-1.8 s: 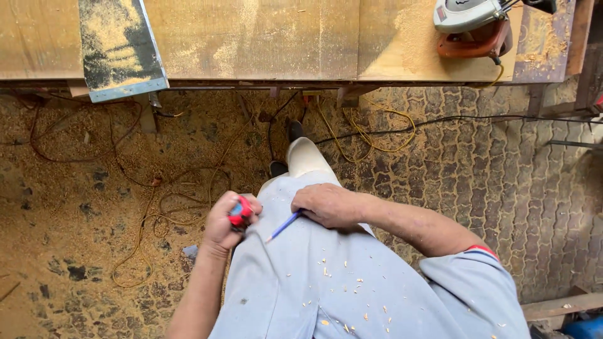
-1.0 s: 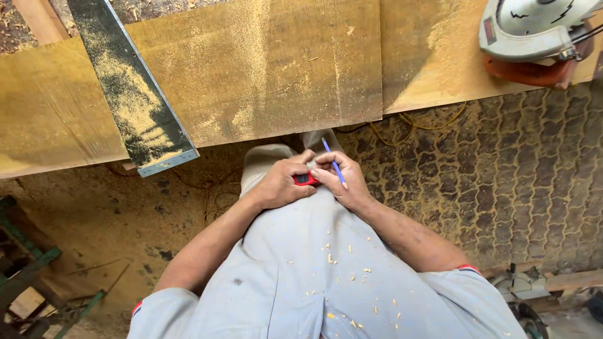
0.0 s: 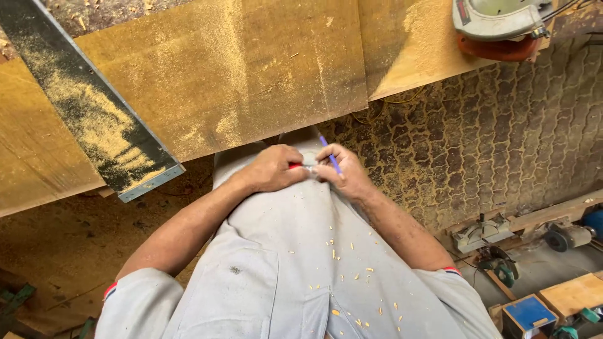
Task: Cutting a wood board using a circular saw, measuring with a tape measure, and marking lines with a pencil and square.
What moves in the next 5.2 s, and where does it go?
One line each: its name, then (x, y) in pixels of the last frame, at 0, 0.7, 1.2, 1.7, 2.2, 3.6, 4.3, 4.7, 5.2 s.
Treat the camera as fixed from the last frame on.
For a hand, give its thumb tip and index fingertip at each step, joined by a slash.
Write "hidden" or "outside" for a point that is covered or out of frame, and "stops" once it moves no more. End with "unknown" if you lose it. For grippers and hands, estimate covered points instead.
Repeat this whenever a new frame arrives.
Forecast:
red tape measure: (295, 167) (195, 196) (125, 207) (115, 205) (124, 209) stops
blue pencil: (331, 155) (391, 102) (231, 199) (148, 215) (211, 169) (223, 137) (205, 155) stops
left hand: (307, 174)/(294, 172) (211, 184)/(212, 186) (139, 190)/(136, 193) (125, 185)/(119, 192) (131, 187)/(127, 196) (132, 187)/(127, 201) (133, 189)/(128, 196) stops
right hand: (313, 170)/(317, 161) (378, 94)/(383, 90) (220, 197)/(219, 196) (145, 217)/(137, 214) (191, 168)/(187, 165) (208, 136)/(205, 134) (184, 159)/(185, 160) stops

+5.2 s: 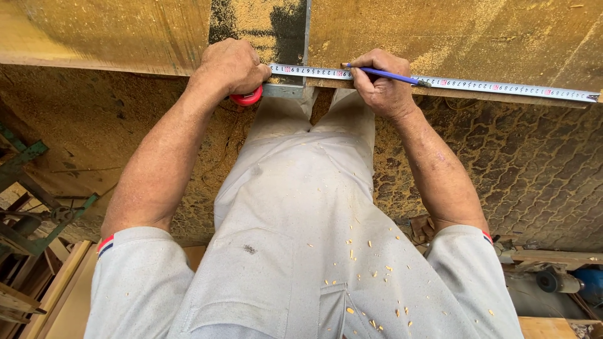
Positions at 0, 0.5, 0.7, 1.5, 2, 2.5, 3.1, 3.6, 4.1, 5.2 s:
red tape measure: (246, 95) (245, 94) (243, 99) (419, 121) (482, 82) (453, 43) stops
blue pencil: (386, 74) (383, 76) (406, 85) (457, 113) (475, 128) (285, 115) (291, 110) (294, 107) (290, 102) outside
large black square with metal edges: (259, 21) (259, 21) (259, 21) (259, 21) (226, 8) (219, 5) (237, 11) (237, 12) outside outside
left hand: (268, 72)/(252, 78) (268, 70)/(253, 79) (263, 79)/(245, 90) (436, 64)/(421, 79) (230, 113)/(211, 96) (217, 97)/(212, 90) (222, 90)/(216, 82) (226, 86)/(217, 84) (236, 92)/(224, 59) (222, 83)/(234, 46)
right hand: (356, 66)/(355, 67) (354, 69)/(352, 70) (367, 72)/(363, 74) (433, 98)/(446, 80) (476, 96)/(471, 96) (273, 95)/(271, 96) (277, 88)/(275, 94) (277, 86)/(275, 92) (274, 83)/(274, 88) outside

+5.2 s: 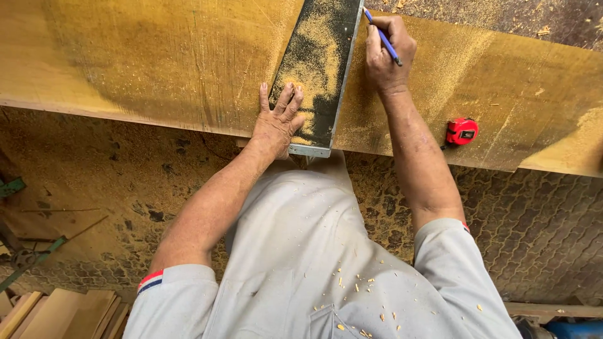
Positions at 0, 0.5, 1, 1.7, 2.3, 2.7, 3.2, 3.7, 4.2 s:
blue pencil: (382, 36) (351, 158) (382, 57) (371, 89) (376, 223) (395, 213) (540, 126) (551, 111) (567, 100)
left hand: (283, 146)/(295, 120) (289, 149)/(293, 118) (290, 148)/(293, 121) (290, 145)/(299, 120) (294, 151)/(312, 116) (299, 156)/(304, 115) (270, 135)/(275, 118) (256, 128)/(264, 117) (284, 106)/(292, 97)
right hand: (378, 22)/(373, 25) (349, 152)/(347, 156) (384, 45)/(379, 44) (373, 79)/(369, 83) (365, 221)/(360, 221) (389, 215)/(385, 220) (536, 143)/(541, 145) (550, 129)/(560, 130) (459, 203)/(458, 200)

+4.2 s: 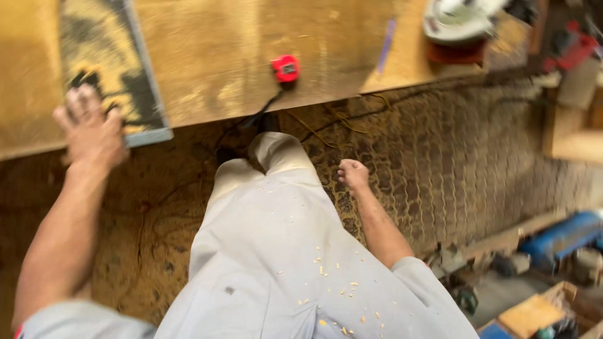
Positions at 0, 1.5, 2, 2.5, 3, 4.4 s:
large black square with metal edges: (108, 61) (108, 61) (108, 61) (108, 61) (139, 103) (66, 89)
orange and silver circular saw: (460, 28) (423, 111) (334, 197) (288, 209) (249, 206) (117, 182)
left hand: (107, 139)/(112, 128) (161, 229)/(142, 231) (75, 160)/(87, 156) (56, 185)/(49, 189) (119, 183)/(113, 183) (80, 171)/(58, 161)
right hand: (342, 164)/(342, 162) (407, 94)/(412, 107) (327, 191)/(324, 197) (286, 213)/(288, 210) (257, 207)/(259, 205) (116, 231)/(135, 206)

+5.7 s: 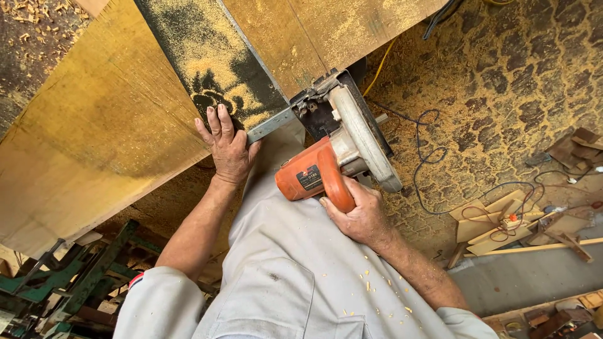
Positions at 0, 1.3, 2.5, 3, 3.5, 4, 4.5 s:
large black square with metal edges: (209, 55) (217, 62) (212, 88) (212, 86) (221, 68) outside outside
orange and silver circular saw: (339, 146) (337, 146) (342, 148) (338, 147) (341, 143) (355, 128) (371, 124)
left hand: (263, 139)/(244, 140) (265, 136)/(249, 128) (269, 146)/(266, 145) (264, 142)/(261, 140) (277, 128)/(249, 115) (263, 128)/(232, 103) (268, 123)/(234, 94)
right hand: (323, 202)/(332, 176) (324, 197)/(333, 174) (335, 185)/(344, 173) (330, 189)/(339, 176) (332, 188)/(341, 169) (325, 192)/(339, 161) (331, 190)/(349, 155)

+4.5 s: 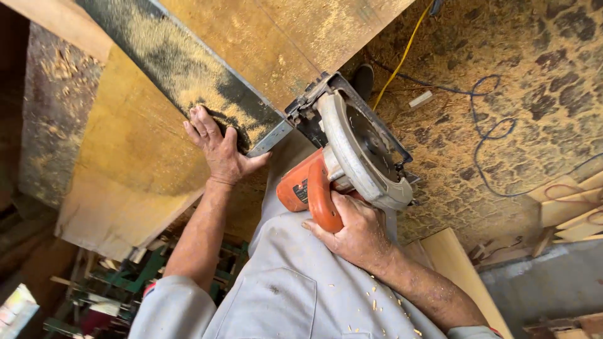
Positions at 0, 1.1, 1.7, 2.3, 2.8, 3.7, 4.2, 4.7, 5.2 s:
large black square with metal edges: (188, 73) (188, 73) (188, 73) (188, 73) (188, 73) (188, 73) (160, 68) (152, 65) (163, 52)
orange and silver circular saw: (344, 155) (356, 133) (347, 137) (339, 124) (323, 119) (303, 137) (304, 131) (301, 131) (312, 126)
left hand: (267, 152)/(232, 132) (258, 139)/(218, 120) (260, 142)/(224, 124) (257, 140)/(219, 125) (253, 134)/(212, 122) (256, 153)/(230, 137) (254, 151)/(248, 150) (253, 148)/(245, 152) (260, 135)/(232, 134)
right hand: (308, 226)/(322, 191) (313, 216)/(323, 182) (310, 205)/(322, 179) (289, 199)/(306, 178) (279, 198)/(292, 175) (281, 201)/(290, 168) (280, 200)/(288, 171) (279, 199)/(285, 162) (281, 193)/(288, 161)

